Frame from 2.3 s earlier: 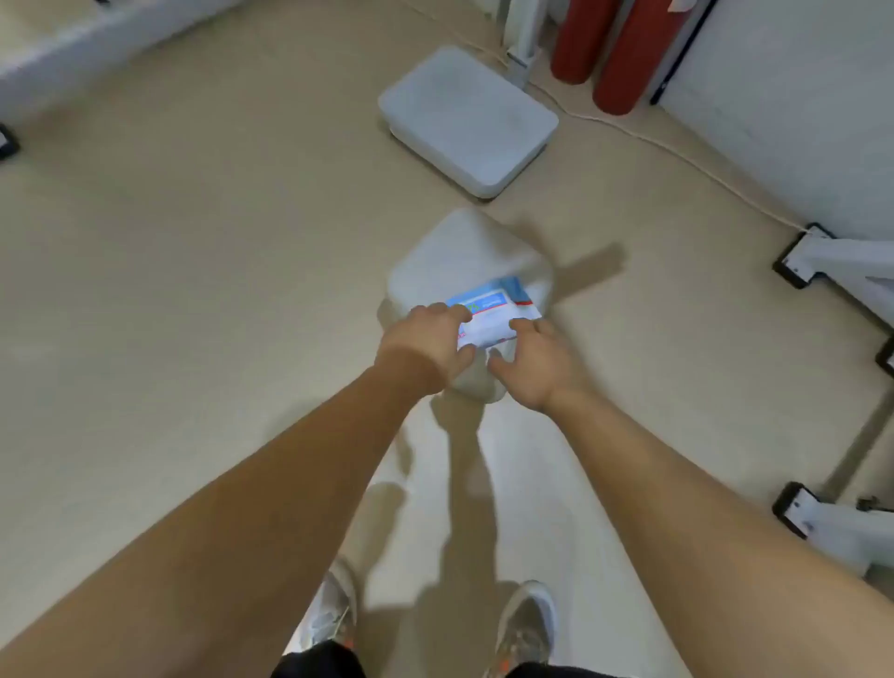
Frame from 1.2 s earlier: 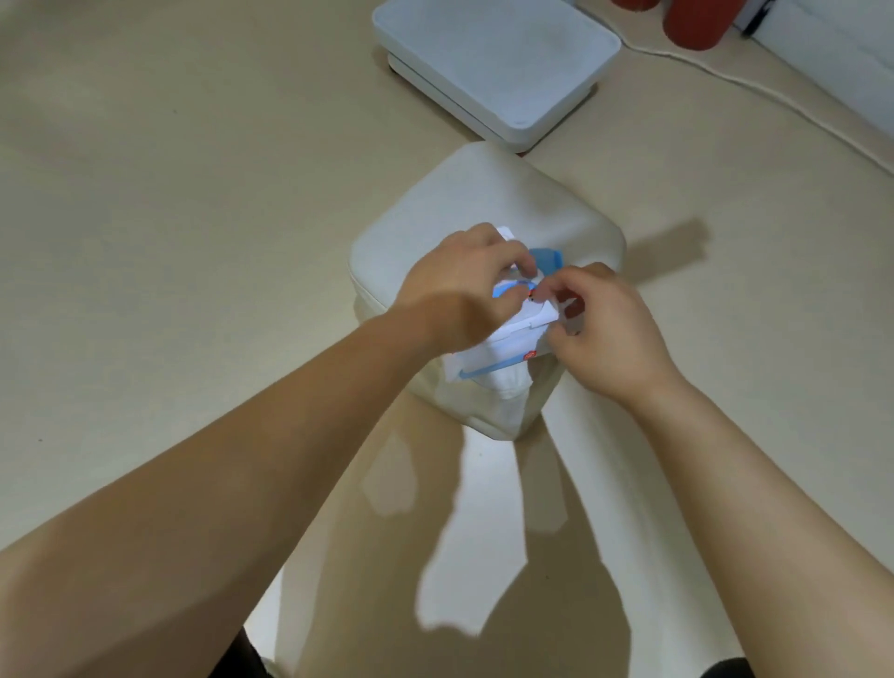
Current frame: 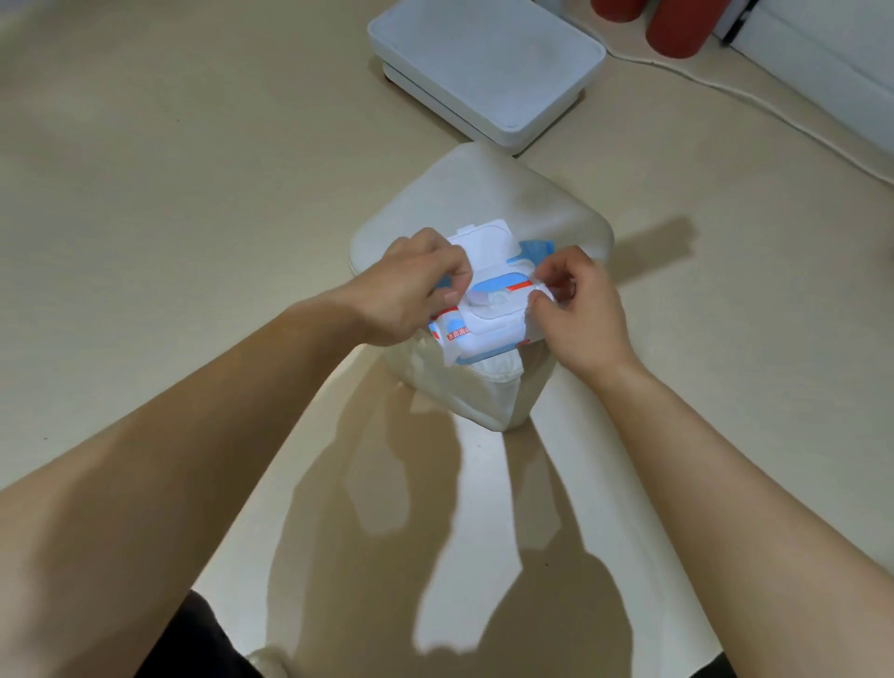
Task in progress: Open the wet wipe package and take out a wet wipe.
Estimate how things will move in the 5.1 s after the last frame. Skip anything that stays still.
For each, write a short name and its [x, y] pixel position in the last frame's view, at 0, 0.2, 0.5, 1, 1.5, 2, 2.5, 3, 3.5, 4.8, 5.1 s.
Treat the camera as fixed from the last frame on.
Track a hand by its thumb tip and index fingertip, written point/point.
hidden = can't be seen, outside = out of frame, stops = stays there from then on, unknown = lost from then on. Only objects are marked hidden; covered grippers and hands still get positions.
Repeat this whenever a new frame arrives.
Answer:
left hand: [446, 295]/[454, 299] [441, 310]/[449, 314] [449, 299]/[454, 304] [453, 296]/[456, 300] [449, 293]/[455, 298] [507, 267]/[465, 283] [504, 280]/[510, 286] [489, 288]/[495, 286] [509, 275]/[510, 279] [478, 248]/[480, 261] [470, 258]/[482, 269]
right hand: [537, 296]/[532, 279] [518, 295]/[497, 282] [503, 291]/[497, 287] [500, 279]/[497, 286] [508, 270]/[514, 283] [525, 268]/[529, 279] [534, 277]/[535, 287] [524, 296]/[524, 296] [527, 284]/[526, 293] [509, 289]/[514, 286] [523, 286]/[521, 285]

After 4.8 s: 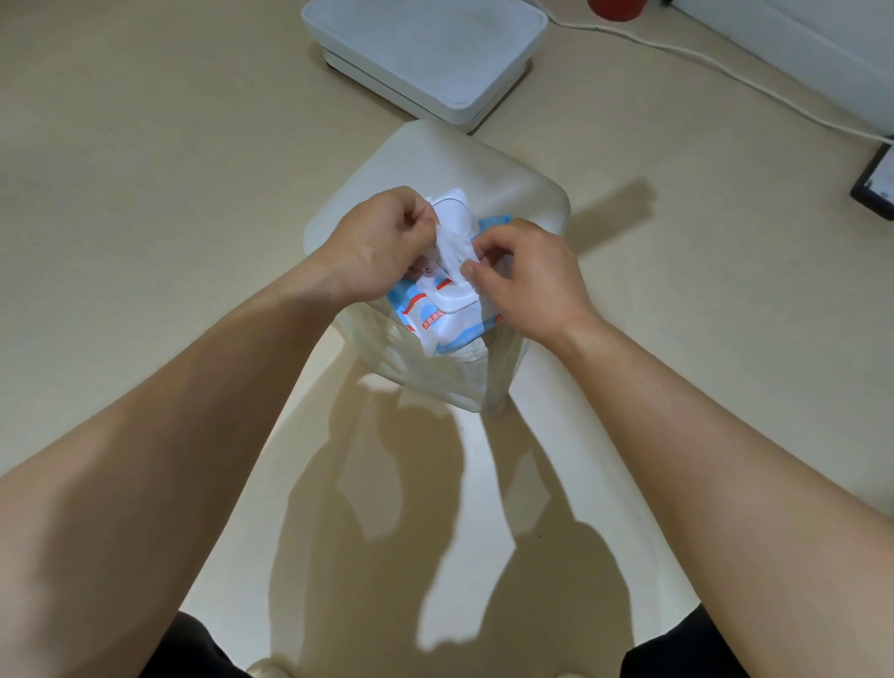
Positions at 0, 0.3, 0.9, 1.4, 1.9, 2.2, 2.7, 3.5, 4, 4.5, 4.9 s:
white wet wipe: [450, 254] [451, 255] [449, 260] [456, 258] [451, 268] [451, 268] [443, 259] [448, 275] [453, 249] [443, 261] [445, 263]
left hand: [429, 224]/[432, 237] [423, 236]/[435, 245] [406, 238]/[413, 246] [439, 238]/[439, 256] [442, 252]/[464, 256] [451, 256]/[452, 257] [420, 223]/[420, 239] [424, 269]/[422, 263] [428, 231]/[425, 232] [431, 234]/[434, 232] [429, 237]/[434, 239]
right hand: [467, 263]/[471, 260] [480, 258]/[478, 257] [487, 268]/[485, 269] [480, 273]/[476, 262] [478, 257]/[467, 254] [476, 257]/[466, 255] [474, 269]/[474, 272] [472, 295]/[433, 257] [477, 282]/[443, 226] [472, 283]/[446, 244] [474, 283]/[449, 271]

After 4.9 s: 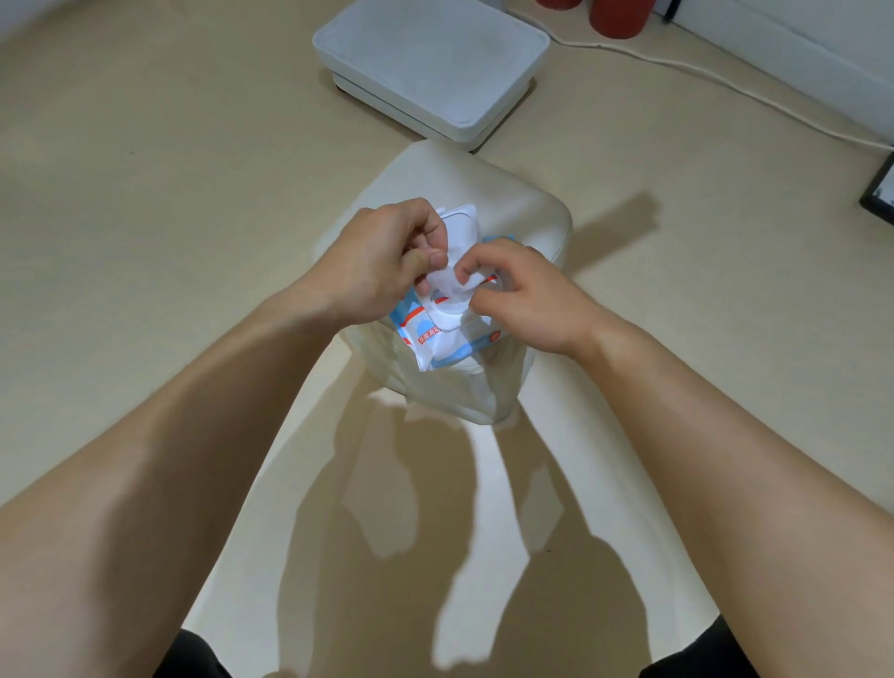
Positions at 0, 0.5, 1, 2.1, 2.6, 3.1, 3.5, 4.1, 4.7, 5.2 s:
blue and white wet wipe package: [447, 316] [447, 315] [440, 321] [469, 307] [450, 315] [445, 318] [449, 317] [451, 324] [445, 315] [446, 313]
white wet wipe: [448, 280] [452, 274] [422, 262] [485, 262] [450, 306] [439, 306] [425, 293] [441, 309] [430, 300] [428, 311]
left hand: [433, 255]/[438, 257] [432, 245]/[441, 247] [396, 177]/[407, 185] [460, 297]/[447, 263] [428, 297]/[428, 299] [429, 294]/[430, 301] [439, 292]/[444, 296] [433, 297]/[432, 298] [433, 291]/[432, 294] [432, 281]/[433, 287]
right hand: [477, 299]/[453, 288] [491, 298]/[459, 290] [475, 310]/[453, 294] [526, 260]/[507, 215] [480, 289]/[465, 275] [454, 309]/[446, 299] [453, 285]/[472, 293] [462, 335]/[463, 336] [467, 295]/[464, 290] [473, 329]/[459, 325]

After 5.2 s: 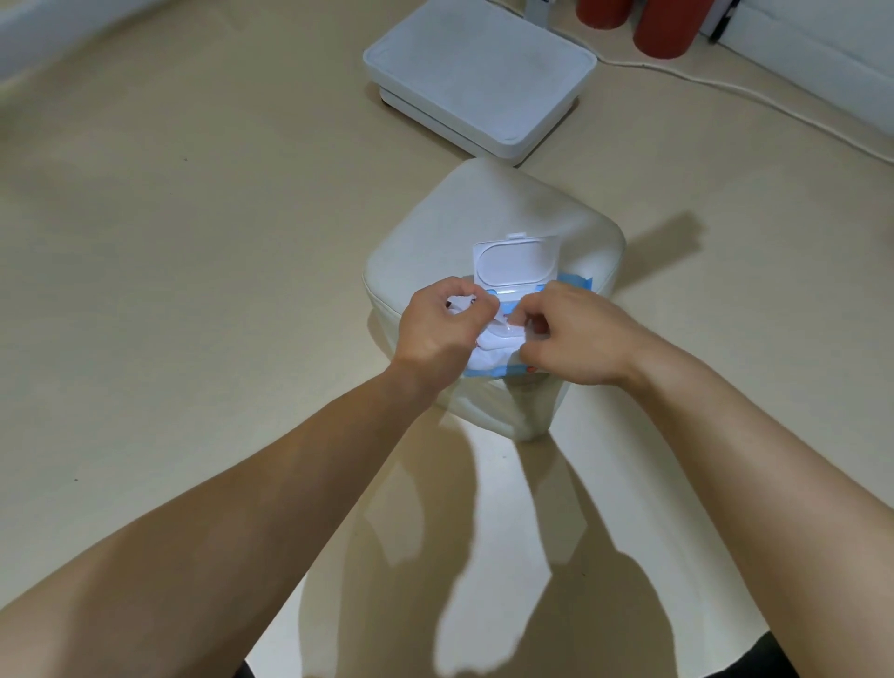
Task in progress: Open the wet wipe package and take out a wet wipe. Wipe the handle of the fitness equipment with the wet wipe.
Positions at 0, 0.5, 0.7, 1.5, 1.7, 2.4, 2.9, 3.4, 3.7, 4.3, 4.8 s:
blue and white wet wipe package: [506, 333] [525, 306] [525, 306] [521, 326] [515, 326] [520, 318] stops
white wet wipe: [487, 330] [524, 368] [499, 350] [460, 377] [451, 376] [410, 302] hidden hidden hidden hidden hidden
left hand: [493, 300]/[494, 306] [530, 310]/[534, 328] [494, 293]/[492, 310] [506, 346]/[519, 312] [502, 334]/[509, 322] [416, 198]/[462, 228] unknown
right hand: [530, 349]/[518, 345] [544, 295]/[543, 283] [545, 315]/[545, 309] [549, 329]/[534, 267] [533, 351]/[523, 326] [528, 294]/[522, 273] unknown

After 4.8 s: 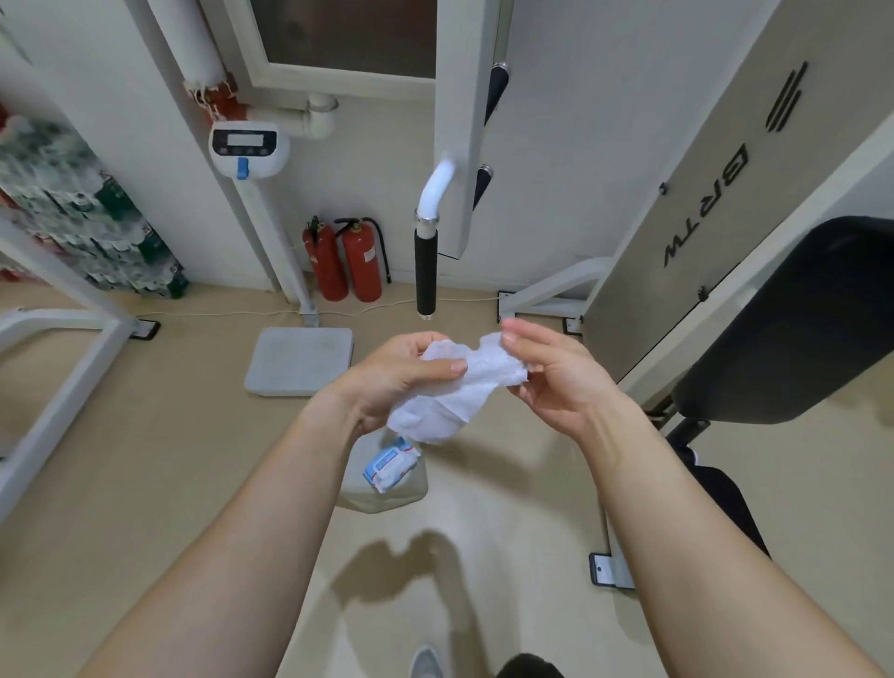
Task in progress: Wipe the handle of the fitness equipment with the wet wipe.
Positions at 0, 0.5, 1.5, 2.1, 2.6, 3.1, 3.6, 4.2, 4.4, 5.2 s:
white wet wipe: [455, 387] [436, 272] [419, 262] [406, 265] [414, 269] [419, 285] [437, 255] [440, 248] [434, 285] [417, 263]
left hand: [468, 371]/[457, 364] [405, 281]/[398, 272] [417, 253]/[417, 245] [438, 189]/[426, 216] [442, 179]/[420, 215] [443, 178]/[425, 218] [460, 192]/[442, 216] [466, 196]/[453, 226] [460, 188]/[434, 208] [440, 192]/[443, 225]
right hand: [499, 340]/[498, 324] [492, 255]/[493, 233] [419, 268]/[430, 243] [404, 230]/[411, 246] [404, 257]/[414, 281] [412, 274]/[419, 295] [430, 246]/[432, 258] [434, 233]/[438, 241] [427, 278]/[429, 292] [406, 260]/[410, 263]

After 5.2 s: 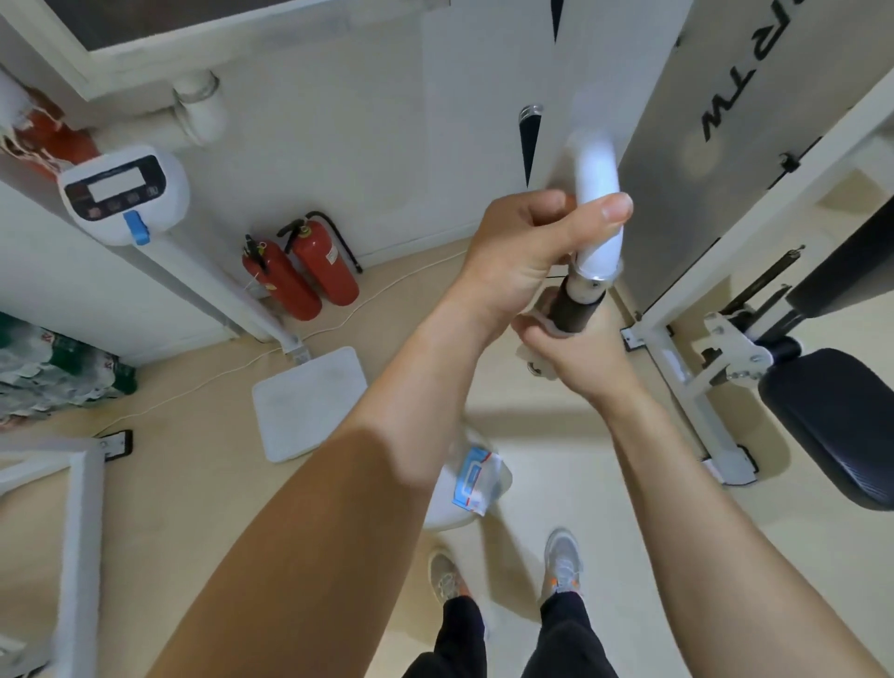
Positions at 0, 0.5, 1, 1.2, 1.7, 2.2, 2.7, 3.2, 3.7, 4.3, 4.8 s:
white wet wipe: [545, 320] [527, 346] [423, 382] [369, 338] [398, 223] [486, 143] [544, 165] [544, 219] [542, 193] [539, 192] hidden
left hand: [617, 211]/[584, 250] [624, 206]/[604, 240] [412, 324]/[417, 312] [375, 321]/[371, 279] [355, 148]/[351, 156] [503, 86]/[510, 80] [541, 123]/[586, 110] [526, 210]/[535, 203] [533, 180]/[528, 165] [518, 169]/[511, 169] [510, 200]/[503, 209]
right hand: [516, 317]/[538, 327] [516, 341]/[526, 349] [434, 333]/[404, 337] [401, 279]/[374, 295] [418, 192]/[420, 209] [474, 177]/[487, 186] [475, 215]/[475, 213] [493, 209]/[551, 281] [520, 206]/[542, 218] [515, 207]/[535, 222] [510, 204]/[530, 218]

